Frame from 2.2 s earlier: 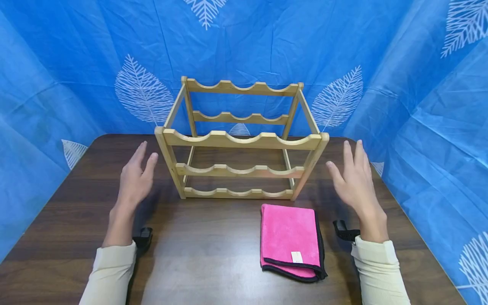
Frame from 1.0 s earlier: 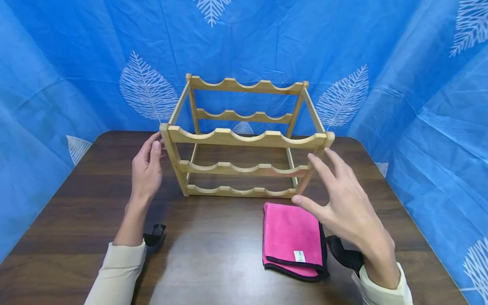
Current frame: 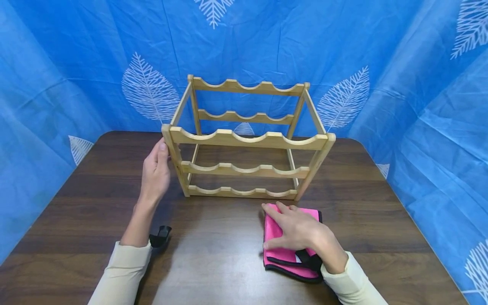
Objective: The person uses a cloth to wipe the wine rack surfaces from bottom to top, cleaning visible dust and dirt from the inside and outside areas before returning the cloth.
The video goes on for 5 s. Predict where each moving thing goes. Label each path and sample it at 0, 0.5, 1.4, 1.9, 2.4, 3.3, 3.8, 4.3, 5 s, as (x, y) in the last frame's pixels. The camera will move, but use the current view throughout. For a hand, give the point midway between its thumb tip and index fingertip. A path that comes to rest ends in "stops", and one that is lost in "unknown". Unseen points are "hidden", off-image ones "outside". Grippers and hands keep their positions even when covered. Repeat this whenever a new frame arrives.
pink cloth with black trim: (291, 242) (293, 243) (286, 245) (266, 213) (266, 196) (323, 146) (299, 140) (292, 142) (289, 143)
left hand: (168, 138) (168, 138) (167, 139) (167, 136) (169, 134) (175, 137) (178, 142) (178, 142) (173, 139)
right hand: (264, 227) (273, 229) (275, 232) (262, 203) (270, 191) (335, 138) (298, 143) (285, 151) (280, 153)

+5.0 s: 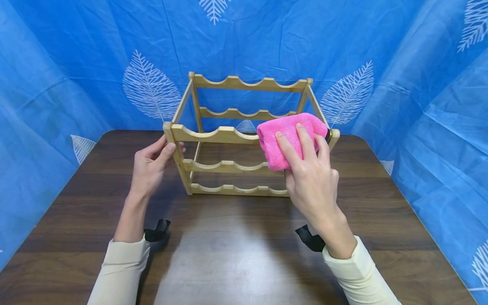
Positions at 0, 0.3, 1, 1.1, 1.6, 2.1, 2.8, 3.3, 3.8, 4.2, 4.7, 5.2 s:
pink cloth with black trim: (292, 140) (291, 140) (278, 142) (271, 144) (254, 149) (234, 155) (250, 151) (275, 150) (286, 150) (292, 150) stops
right hand: (282, 151) (282, 148) (269, 153) (263, 156) (246, 160) (230, 165) (248, 162) (269, 160) (282, 159) (290, 159) stops

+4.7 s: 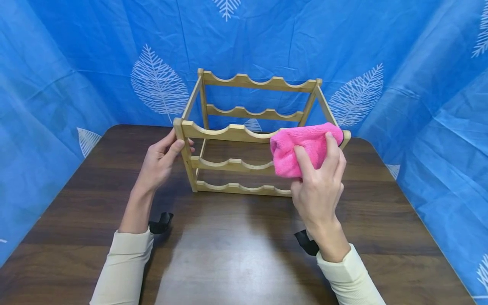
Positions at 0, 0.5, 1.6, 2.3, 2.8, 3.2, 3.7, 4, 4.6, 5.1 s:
pink cloth with black trim: (305, 149) (301, 148) (254, 156) (233, 153) (211, 156) (200, 160) (216, 164) (227, 164) (250, 161) (262, 161)
right hand: (300, 156) (300, 156) (259, 162) (240, 160) (213, 166) (198, 168) (212, 167) (226, 167) (253, 166) (265, 168)

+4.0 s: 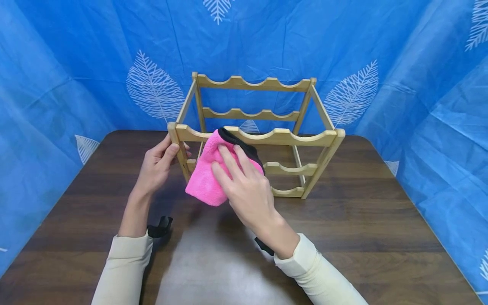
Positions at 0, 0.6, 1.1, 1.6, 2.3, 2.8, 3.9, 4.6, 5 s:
pink cloth with black trim: (222, 166) (244, 162) (256, 162) (267, 163) (297, 153) (331, 142) (311, 145) (287, 151) (255, 164)
right hand: (220, 169) (247, 167) (260, 169) (270, 170) (299, 155) (332, 138) (308, 147) (287, 158) (258, 175)

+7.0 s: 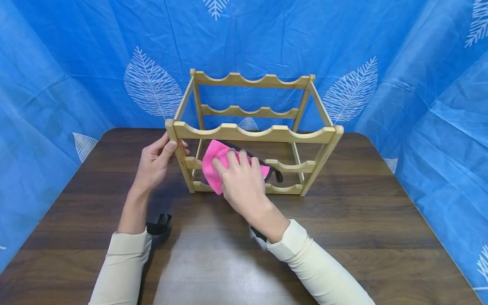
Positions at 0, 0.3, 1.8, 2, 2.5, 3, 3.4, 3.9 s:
pink cloth with black trim: (231, 167) (234, 166) (246, 168) (247, 168) (255, 168) (264, 168) (272, 168) (278, 168)
right hand: (224, 169) (226, 168) (242, 165) (243, 167) (249, 167) (260, 166) (270, 167) (277, 167)

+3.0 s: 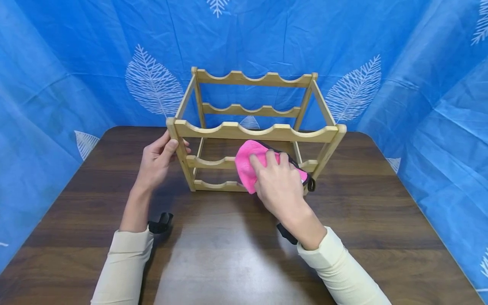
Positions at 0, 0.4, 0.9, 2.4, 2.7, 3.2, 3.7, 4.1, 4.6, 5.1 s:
pink cloth with black trim: (265, 167) (274, 167) (279, 167) (288, 167) (289, 168) (283, 167) (276, 166) (244, 167) (220, 169) (218, 168)
right hand: (261, 165) (271, 166) (278, 166) (286, 169) (286, 168) (280, 166) (273, 167) (243, 168) (213, 169) (209, 172)

